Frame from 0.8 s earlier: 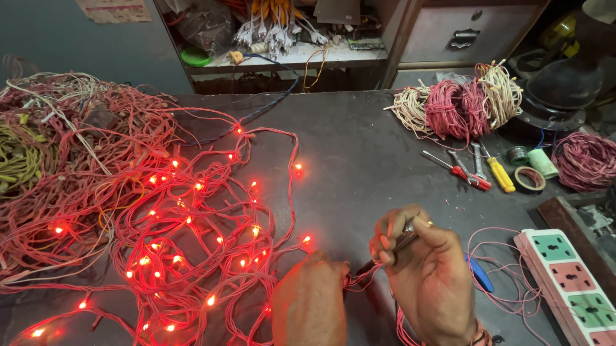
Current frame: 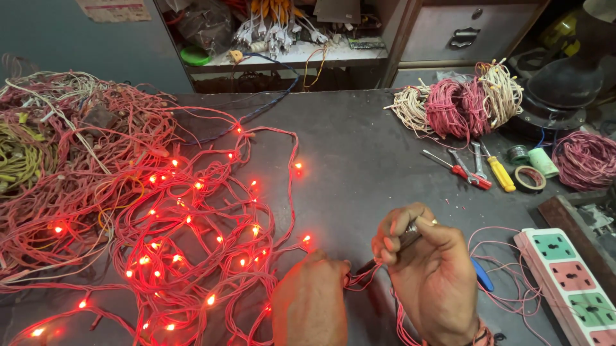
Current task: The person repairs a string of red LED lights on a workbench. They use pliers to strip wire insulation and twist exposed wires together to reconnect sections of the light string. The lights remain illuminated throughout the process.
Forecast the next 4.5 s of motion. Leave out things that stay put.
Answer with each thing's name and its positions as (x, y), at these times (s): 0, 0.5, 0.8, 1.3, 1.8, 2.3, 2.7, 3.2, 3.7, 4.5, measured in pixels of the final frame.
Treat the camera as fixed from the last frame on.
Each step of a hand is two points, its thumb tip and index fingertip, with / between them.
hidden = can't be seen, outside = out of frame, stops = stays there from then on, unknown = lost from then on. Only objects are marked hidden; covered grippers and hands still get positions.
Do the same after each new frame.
left hand: (337, 282)/(343, 276) (342, 277)/(344, 275) stops
right hand: (428, 222)/(403, 233) (435, 230)/(416, 250) (437, 231)/(418, 251) (435, 230)/(416, 251) (437, 230)/(417, 250) (438, 231)/(418, 250) (436, 231)/(417, 250) (438, 230)/(418, 249) (437, 230)/(418, 250) (442, 226)/(420, 246)

